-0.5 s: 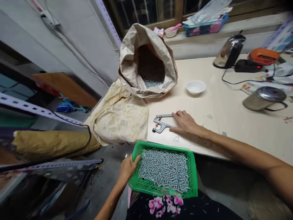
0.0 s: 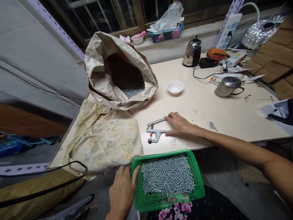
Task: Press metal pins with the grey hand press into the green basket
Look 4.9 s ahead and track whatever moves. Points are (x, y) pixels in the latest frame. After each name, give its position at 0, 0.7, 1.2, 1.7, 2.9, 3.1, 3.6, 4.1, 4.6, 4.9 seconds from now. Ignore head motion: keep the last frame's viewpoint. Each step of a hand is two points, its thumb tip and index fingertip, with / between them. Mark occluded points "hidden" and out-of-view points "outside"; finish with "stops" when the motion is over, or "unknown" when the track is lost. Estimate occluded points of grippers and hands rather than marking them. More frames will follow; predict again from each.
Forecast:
grey hand press: (156, 131) (162, 129) (158, 129) (154, 135) (152, 133) (152, 131) (152, 131) (153, 133) (154, 133) (159, 128)
left hand: (136, 168)/(133, 170) (164, 129)/(164, 124) (156, 127)/(155, 123) (147, 139)/(145, 143) (132, 131)/(132, 132) (146, 136)/(146, 137) (149, 138)/(147, 141) (153, 141)/(148, 145) (151, 140)/(147, 145) (162, 134)/(160, 122)
right hand: (166, 134)/(164, 120) (166, 129)/(165, 123) (164, 129)/(163, 119) (166, 118)/(164, 120) (161, 133)/(163, 135) (162, 130)/(162, 133) (163, 129)/(162, 132) (163, 136)/(158, 118) (164, 134)/(163, 122) (164, 136)/(163, 123)

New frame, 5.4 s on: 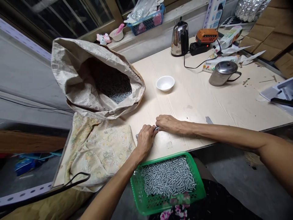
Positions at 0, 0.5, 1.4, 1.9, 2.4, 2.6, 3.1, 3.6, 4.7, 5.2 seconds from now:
grey hand press: (153, 131) (144, 133) (146, 136) (144, 136) (144, 136) (145, 134) (148, 135) (149, 137) (150, 138) (157, 134)
left hand: (157, 130)/(156, 129) (160, 139)/(162, 135) (135, 152)/(137, 152) (104, 134)/(108, 135) (110, 136)/(111, 136) (133, 140)/(133, 140) (145, 142)/(144, 144) (151, 146)/(145, 150) (149, 143)/(145, 146) (158, 133)/(158, 130)
right hand: (157, 129)/(159, 127) (156, 115)/(158, 117) (157, 116)/(159, 118) (157, 116)/(158, 119) (152, 138)/(155, 135) (156, 136)/(156, 137) (160, 132)/(161, 137) (160, 136)/(159, 135) (162, 134)/(159, 128) (162, 130)/(163, 128)

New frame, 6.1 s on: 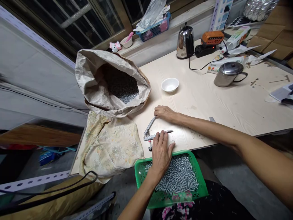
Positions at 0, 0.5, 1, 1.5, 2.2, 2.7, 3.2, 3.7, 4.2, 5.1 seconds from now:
grey hand press: (150, 134) (153, 137) (153, 135) (153, 134) (152, 134) (151, 134) (154, 137) (153, 138) (158, 133) (151, 133)
left hand: (172, 143)/(169, 132) (150, 143)/(148, 148) (141, 153)/(139, 158) (113, 133)/(115, 135) (148, 141)/(148, 144) (150, 141)/(149, 146) (155, 145)/(151, 149) (154, 145)/(150, 151) (162, 133)/(161, 124) (148, 139)/(146, 145)
right hand: (157, 116)/(158, 119) (163, 135)/(164, 135) (163, 131)/(165, 133) (162, 131)/(165, 133) (163, 129)/(164, 133) (162, 129)/(164, 133) (165, 139)/(159, 126) (166, 137)/(161, 124) (165, 134)/(163, 126) (160, 134)/(162, 131)

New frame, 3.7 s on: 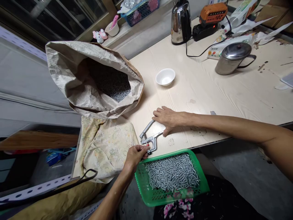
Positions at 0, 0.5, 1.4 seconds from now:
grey hand press: (150, 138) (155, 132) (148, 133)
left hand: (151, 146)/(148, 151) (160, 131)/(158, 122) (145, 139)/(143, 145)
right hand: (164, 136)/(158, 122) (163, 132)/(160, 124) (157, 134)/(159, 130)

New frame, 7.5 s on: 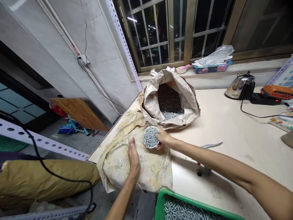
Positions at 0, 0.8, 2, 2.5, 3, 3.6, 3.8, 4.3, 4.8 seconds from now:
small white bowl: (151, 137) (140, 132) (233, 132) (233, 132) (233, 132) (233, 132) (230, 131) (179, 110) (180, 106)
bunch of silver metal pins: (151, 136) (145, 147) (146, 145) stops
left hand: (130, 143)/(134, 137) (127, 140)/(133, 133) (166, 154)/(165, 157) (166, 154)/(168, 158) (198, 164)/(194, 165) (197, 167)/(192, 171) (194, 166)/(190, 171) (196, 169)/(191, 174) (198, 172)/(194, 177)
right hand: (156, 136)/(154, 130) (148, 135)/(136, 133) (223, 156)/(217, 152) (212, 161)/(211, 162) (217, 165)/(211, 170) (212, 158)/(212, 153) (236, 144)/(225, 138) (195, 114)/(189, 107) (214, 152)/(210, 150)

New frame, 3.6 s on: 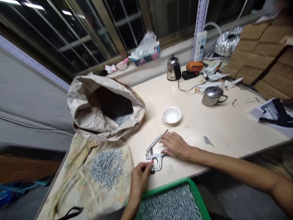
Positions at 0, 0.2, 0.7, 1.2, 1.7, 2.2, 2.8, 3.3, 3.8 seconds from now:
grey hand press: (156, 156) (158, 155) (158, 155) (159, 156) (162, 161) stops
small white bowl: (172, 115) (172, 114) (125, 116) (129, 110) stops
left hand: (152, 162)/(153, 166) (151, 162)/(152, 166) (154, 163)/(153, 169) (156, 164)/(156, 169) (160, 172)/(159, 178) stops
right hand: (163, 146)/(162, 142) (177, 124)/(170, 122) (132, 117)/(125, 113) (166, 138)/(163, 137) (165, 140)/(167, 142) (168, 140)/(169, 143) (166, 140)/(168, 141) (168, 140)/(169, 142) (169, 151)/(169, 145)

